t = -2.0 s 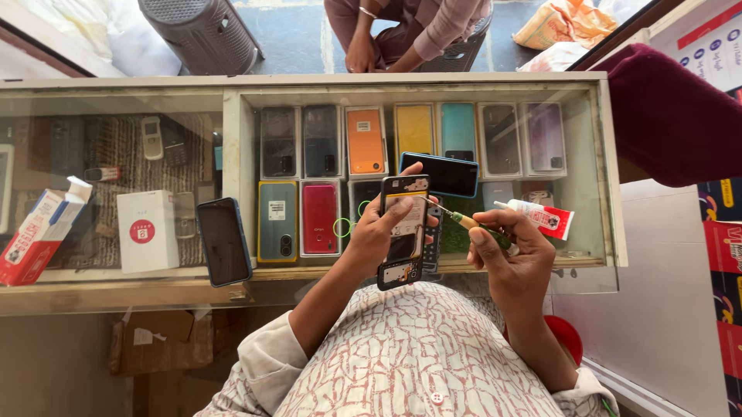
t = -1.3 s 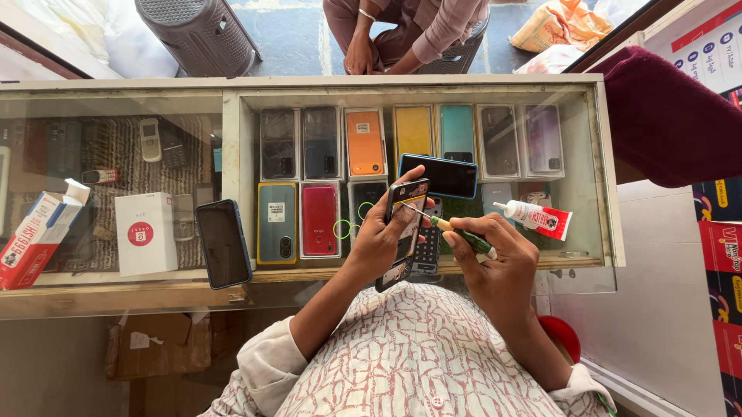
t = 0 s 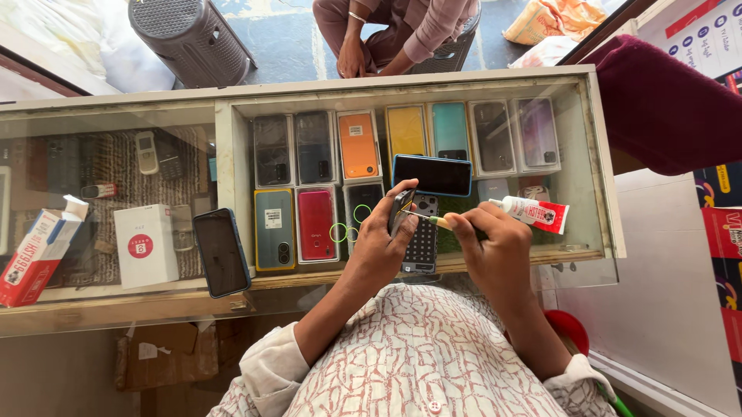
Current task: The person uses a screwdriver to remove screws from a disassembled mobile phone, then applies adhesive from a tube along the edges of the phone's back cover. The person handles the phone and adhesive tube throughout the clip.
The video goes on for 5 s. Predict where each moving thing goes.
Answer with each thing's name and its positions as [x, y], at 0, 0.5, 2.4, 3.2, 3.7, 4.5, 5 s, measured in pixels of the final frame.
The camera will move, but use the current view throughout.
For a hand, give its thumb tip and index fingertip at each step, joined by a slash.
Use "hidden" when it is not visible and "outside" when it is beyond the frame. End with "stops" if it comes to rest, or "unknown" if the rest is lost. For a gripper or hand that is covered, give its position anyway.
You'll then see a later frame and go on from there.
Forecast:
disassembled black smartphone: [401, 215] [394, 222] [380, 247] [352, 244] [360, 259] [366, 249] [363, 240]
green-handled screwdriver: [444, 222] [431, 225] hidden [404, 231] [429, 219] [412, 212] [426, 206]
left hand: [413, 218]/[413, 181] [408, 226]/[407, 194] [364, 211]/[392, 196] [318, 196]/[353, 191] [364, 212]/[369, 213] [385, 199]/[395, 201] [382, 199]/[388, 201]
right hand: [443, 220]/[451, 220] [428, 230]/[435, 225] [482, 381]/[474, 366] [396, 229]/[400, 225] [410, 216]/[414, 219] [388, 207]/[395, 201] [402, 205]/[403, 202]

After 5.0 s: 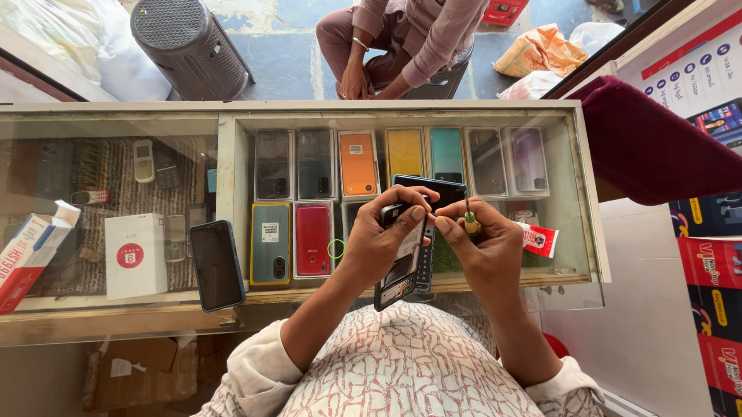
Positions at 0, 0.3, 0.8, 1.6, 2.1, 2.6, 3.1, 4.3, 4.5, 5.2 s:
disassembled black smartphone: [400, 257] [406, 261] [407, 265] [415, 272] [418, 269] [401, 261] stops
green-handled screwdriver: [470, 220] [467, 230] [454, 234] [453, 234] [481, 215] [481, 241] [471, 236] [471, 238] [470, 237] [469, 245]
left hand: [423, 211]/[427, 213] [429, 215]/[432, 220] [428, 216]/[428, 221] [438, 226]/[436, 227] [431, 218]/[434, 222] [404, 208]/[411, 214] [401, 212]/[408, 218] [415, 219]/[419, 222] [417, 218]/[421, 223] [414, 227]/[422, 201]
right hand: [442, 218]/[442, 215] [441, 219]/[443, 213] [438, 226]/[439, 215] [441, 233]/[450, 225] [466, 215]/[463, 218] [465, 241]/[465, 230] [468, 238]/[469, 226] [466, 244]/[469, 228] [467, 238]/[467, 227] [463, 246]/[468, 234]

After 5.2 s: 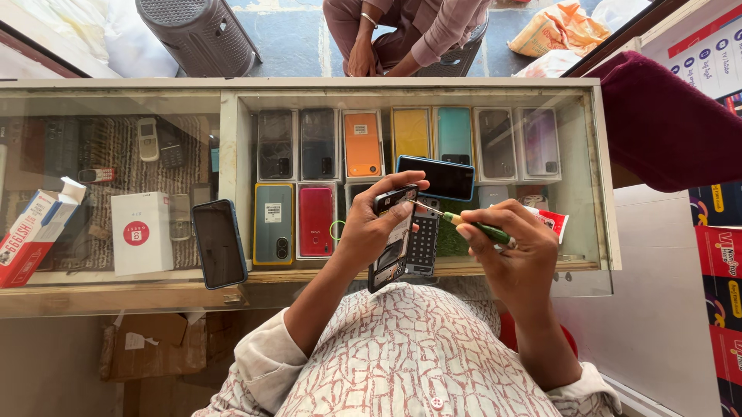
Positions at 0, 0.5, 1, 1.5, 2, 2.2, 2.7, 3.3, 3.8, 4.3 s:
green-handled screwdriver: [466, 224] [472, 224] [489, 225] [466, 226] [447, 223] stops
left hand: [410, 205]/[420, 178] [396, 215]/[413, 173] [389, 231]/[425, 201] [399, 233]/[413, 207] [408, 234]/[418, 212] [410, 235]/[417, 212] [409, 233]/[415, 211] [413, 235]/[412, 221] [421, 241]/[417, 234] [419, 239]/[414, 233]
right hand: [460, 224]/[466, 212] [463, 221]/[467, 211] [478, 219]/[482, 211] [458, 219]/[463, 210] [438, 218]/[448, 206] [440, 217]/[449, 205] [437, 217]/[446, 204] [436, 221]/[447, 210] [448, 219]/[460, 216] [443, 217]/[452, 212]

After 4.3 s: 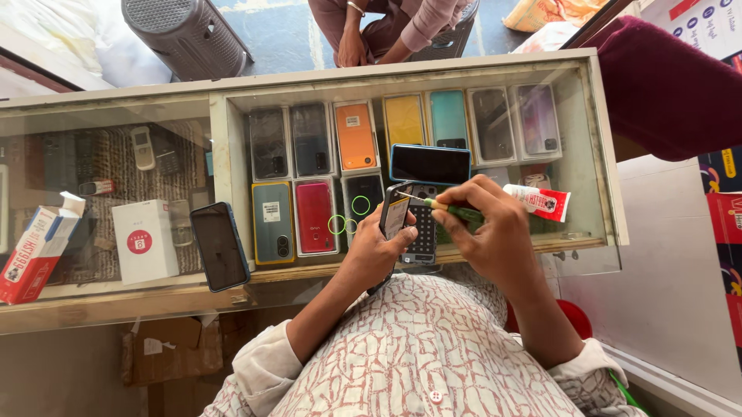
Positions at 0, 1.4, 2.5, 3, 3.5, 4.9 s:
disassembled black smartphone: [393, 227] [389, 247] [472, 244] [478, 246] [427, 217] [443, 223]
green-handled screwdriver: [446, 208] [450, 220] [478, 194] stops
left hand: [415, 230]/[410, 225] [415, 252]/[406, 243] [476, 219]/[481, 210] [446, 212]/[481, 201] [372, 218]/[369, 205] [597, 391]/[604, 381]
right hand: [435, 207]/[446, 201] [434, 238]/[443, 224] [514, 207]/[517, 178] [501, 242]/[500, 228] [420, 224]/[420, 216] [461, 198]/[431, 209]

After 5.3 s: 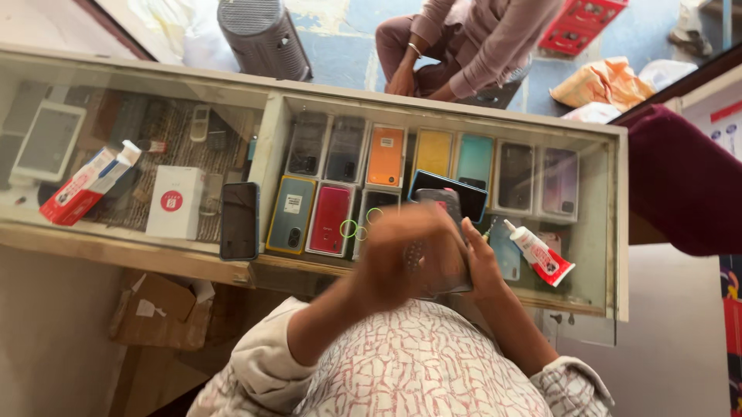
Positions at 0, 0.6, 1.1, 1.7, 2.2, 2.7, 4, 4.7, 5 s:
disassembled black smartphone: [445, 237] [432, 246] [424, 237] [422, 234] [424, 240] [434, 242] [423, 233] [416, 241] [423, 253]
left hand: [455, 261]/[459, 254] [422, 190]/[430, 206] [410, 184]/[420, 199] [412, 196]/[408, 171] [430, 205]/[429, 187] [436, 202]/[433, 186] [421, 197]/[423, 182] [400, 207]/[412, 190] [414, 215]/[416, 211]
right hand: [470, 219]/[430, 229] [463, 219]/[407, 239] [451, 222]/[401, 237] [440, 227]/[407, 227] [437, 241]/[417, 217] [450, 238]/[421, 219] [438, 230]/[415, 213] [409, 259]/[418, 205] [427, 259]/[418, 224]

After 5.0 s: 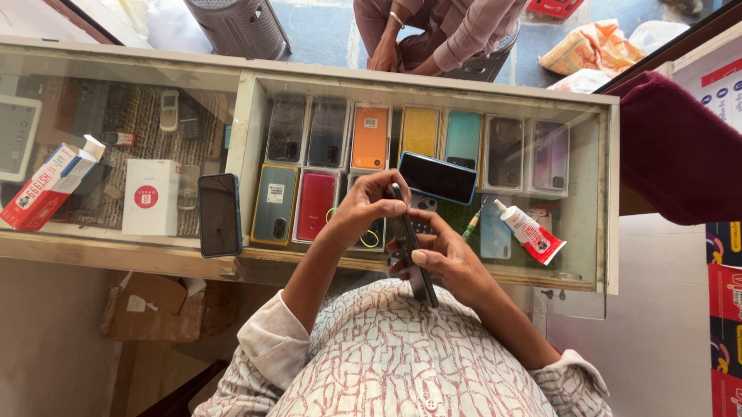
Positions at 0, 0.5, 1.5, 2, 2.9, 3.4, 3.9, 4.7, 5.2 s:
disassembled black smartphone: [412, 246] [418, 256] stops
left hand: [400, 206]/[403, 200] [419, 212]/[414, 213] [425, 217]/[420, 222] [429, 215]/[424, 220] [426, 213]/[424, 218] [428, 214]/[426, 219] [428, 213]/[426, 217] [428, 213]/[416, 216] [433, 218]/[419, 219]
right hand: [416, 253]/[406, 213] [431, 243]/[413, 230] [434, 251]/[416, 215] [433, 251]/[423, 215] [434, 252]/[429, 219] [434, 251]/[422, 218] [437, 248]/[422, 218] [438, 243]/[432, 239] [441, 246]/[445, 253]

